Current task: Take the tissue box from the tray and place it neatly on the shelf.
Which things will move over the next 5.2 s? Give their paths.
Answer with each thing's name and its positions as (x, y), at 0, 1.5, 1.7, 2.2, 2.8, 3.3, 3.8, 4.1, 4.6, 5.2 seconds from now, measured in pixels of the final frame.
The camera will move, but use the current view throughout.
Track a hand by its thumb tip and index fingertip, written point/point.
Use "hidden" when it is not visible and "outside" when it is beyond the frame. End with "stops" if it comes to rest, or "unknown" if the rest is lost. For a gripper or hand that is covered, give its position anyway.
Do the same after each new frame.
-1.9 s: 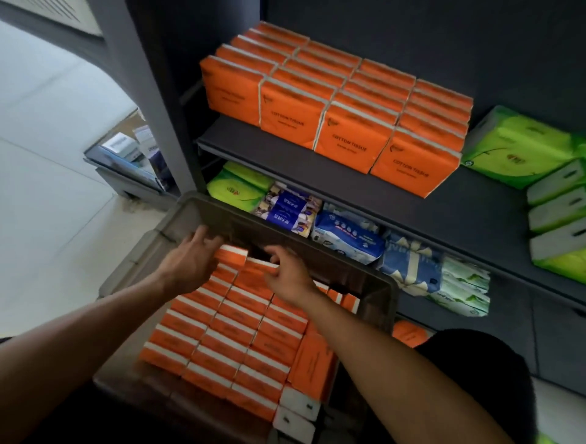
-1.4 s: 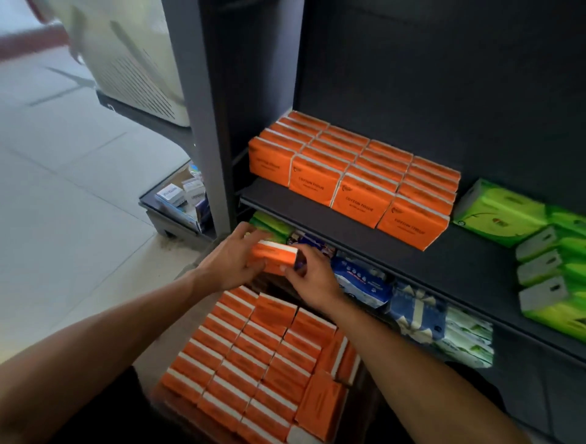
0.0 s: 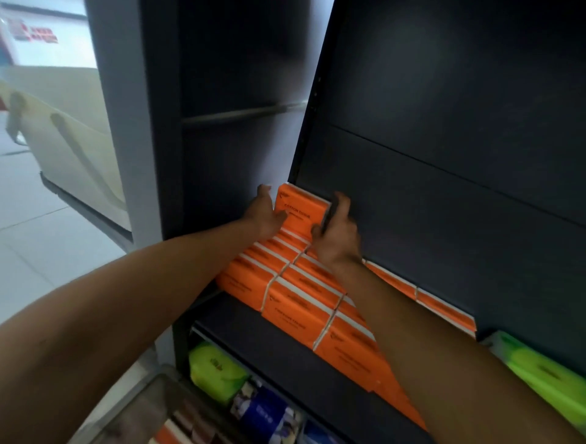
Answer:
orange tissue pack: hidden outside outside outside (354, 287) (348, 233) stops
left hand: (284, 210)/(270, 185) outside outside outside (314, 289)/(302, 245) (306, 235)/(307, 188) (306, 236)/(311, 195) (297, 270)/(300, 240) outside outside
right hand: (317, 224)/(337, 193) outside outside outside (378, 326)/(395, 285) (364, 251)/(374, 224) (361, 264)/(378, 223) (353, 298)/(351, 284) outside outside

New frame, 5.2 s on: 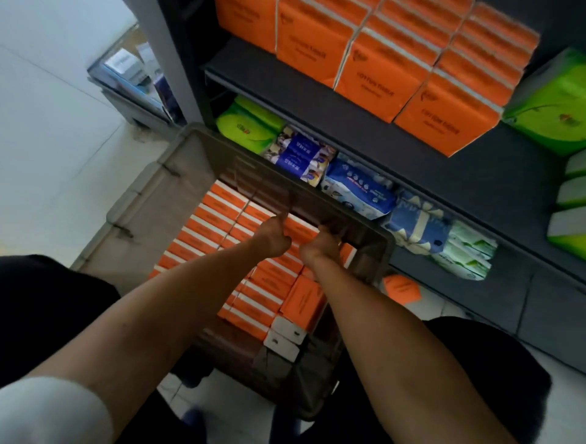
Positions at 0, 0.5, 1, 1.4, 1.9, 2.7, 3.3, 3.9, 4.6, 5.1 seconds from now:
orange tissue pack: (299, 231) (297, 239) (293, 243) (296, 211) (350, 71) outside stops
orange tissue pack: (323, 257) (323, 257) (323, 257) (323, 257) (323, 257) (323, 257) (323, 257) (323, 257) (325, 248) (326, 245)
left hand: (287, 239)/(290, 219) (286, 240)/(288, 216) (282, 247)/(283, 230) (274, 205)/(284, 189) (315, 33)/(305, 9) outside outside (350, 180)/(350, 178) (303, 260)/(309, 265) (288, 252)/(304, 263)
right hand: (303, 244)/(320, 227) (290, 252)/(312, 228) (294, 255)/(310, 228) (301, 218)/(317, 190) (373, 64)/(398, 23) outside (480, 12)/outside (344, 189)/(350, 196) (307, 258)/(319, 247) (298, 259)/(308, 251)

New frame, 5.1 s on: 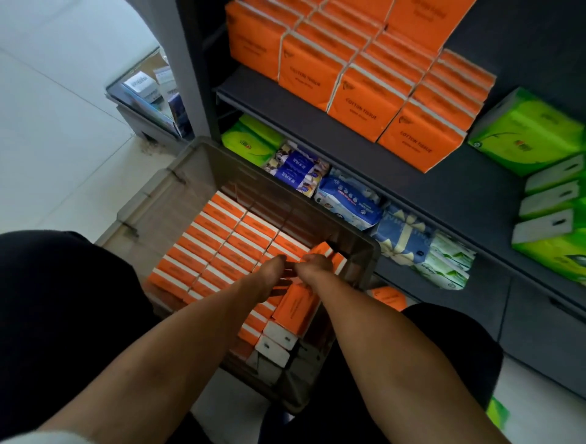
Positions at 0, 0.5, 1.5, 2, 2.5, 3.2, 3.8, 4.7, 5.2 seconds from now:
orange tissue pack: (318, 253) (285, 229) (428, 80) (491, 46) (483, 39) (491, 39) stops
orange tissue pack: (338, 263) (338, 263) (338, 263) (338, 263) (338, 263) (338, 263) (320, 277) (301, 254) (284, 161)
left hand: (282, 256)/(297, 267) (276, 242)/(274, 246) (383, 78)/(385, 71) (385, 23)/outside (388, 18)/outside (376, 112)/(371, 113) (301, 230)/(300, 230) (277, 244)/(276, 229) (275, 162)/(266, 148)
right hand: (291, 263)/(301, 257) (294, 255)/(299, 240) (436, 80)/(457, 36) (502, 51)/(523, 16) (500, 48)/(514, 11) (374, 156)/(372, 152) (316, 255)/(320, 252) (306, 258)/(303, 252) (288, 170)/(295, 155)

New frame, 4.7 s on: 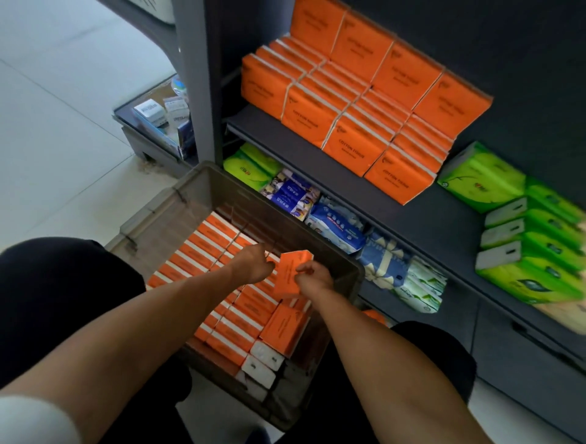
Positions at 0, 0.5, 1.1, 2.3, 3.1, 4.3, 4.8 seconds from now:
orange tissue pack: (292, 274) (288, 189) (305, 41) (307, 27) stops
orange tissue pack: (284, 329) (284, 329) (284, 329) (284, 329) (284, 329) (279, 290) (279, 228)
left hand: (272, 263)/(270, 248) (278, 188)/(270, 175) (283, 65)/(273, 51) (292, 102)/(287, 81) (285, 221)/(290, 225) (285, 228)/(288, 231) (273, 202)/(276, 201)
right hand: (297, 277)/(295, 271) (290, 196)/(296, 183) (311, 37)/outside (314, 40)/outside (291, 261)/(288, 256) (268, 297)/(280, 288) (281, 233)/(292, 221)

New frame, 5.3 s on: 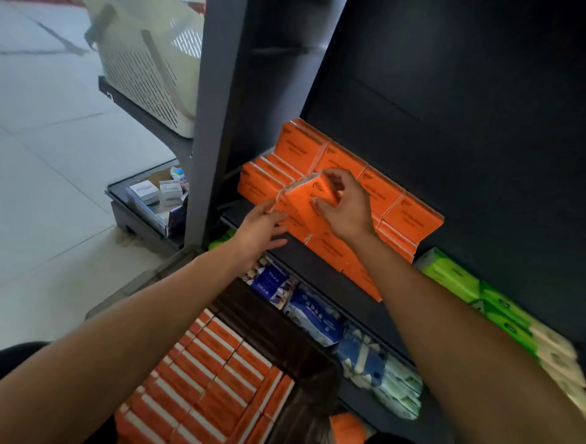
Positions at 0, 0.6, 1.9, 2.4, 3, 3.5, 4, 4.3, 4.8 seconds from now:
orange tissue pack: (309, 201) (323, 172) (335, 173) stops
left hand: (285, 213)/(277, 201) (268, 223)/(259, 216) (281, 296)/(284, 302) (283, 325)/(284, 330) (284, 334)/(287, 337) (285, 337)/(287, 339) (282, 341)/(283, 343) stops
right hand: (315, 202)/(324, 173) (324, 171)/(323, 149) (287, 299)/(285, 295) unknown

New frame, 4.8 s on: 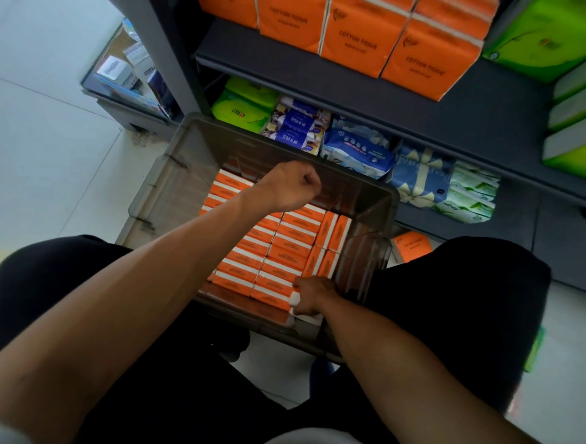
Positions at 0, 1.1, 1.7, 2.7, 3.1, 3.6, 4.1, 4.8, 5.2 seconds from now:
orange tissue pack: (298, 298) (311, 161) (309, 128) outside outside outside outside stops
left hand: (318, 184)/(322, 185) (294, 178)/(303, 148) (293, 130)/(283, 122) outside outside outside (318, 121)/(324, 119) (296, 210)/(301, 210) (292, 210)/(300, 210)
right hand: (290, 309)/(296, 286) (323, 142)/(322, 160) (313, 145)/(329, 110) outside outside outside (314, 137)/(321, 140) (292, 294)/(303, 271) (274, 315)/(296, 280)

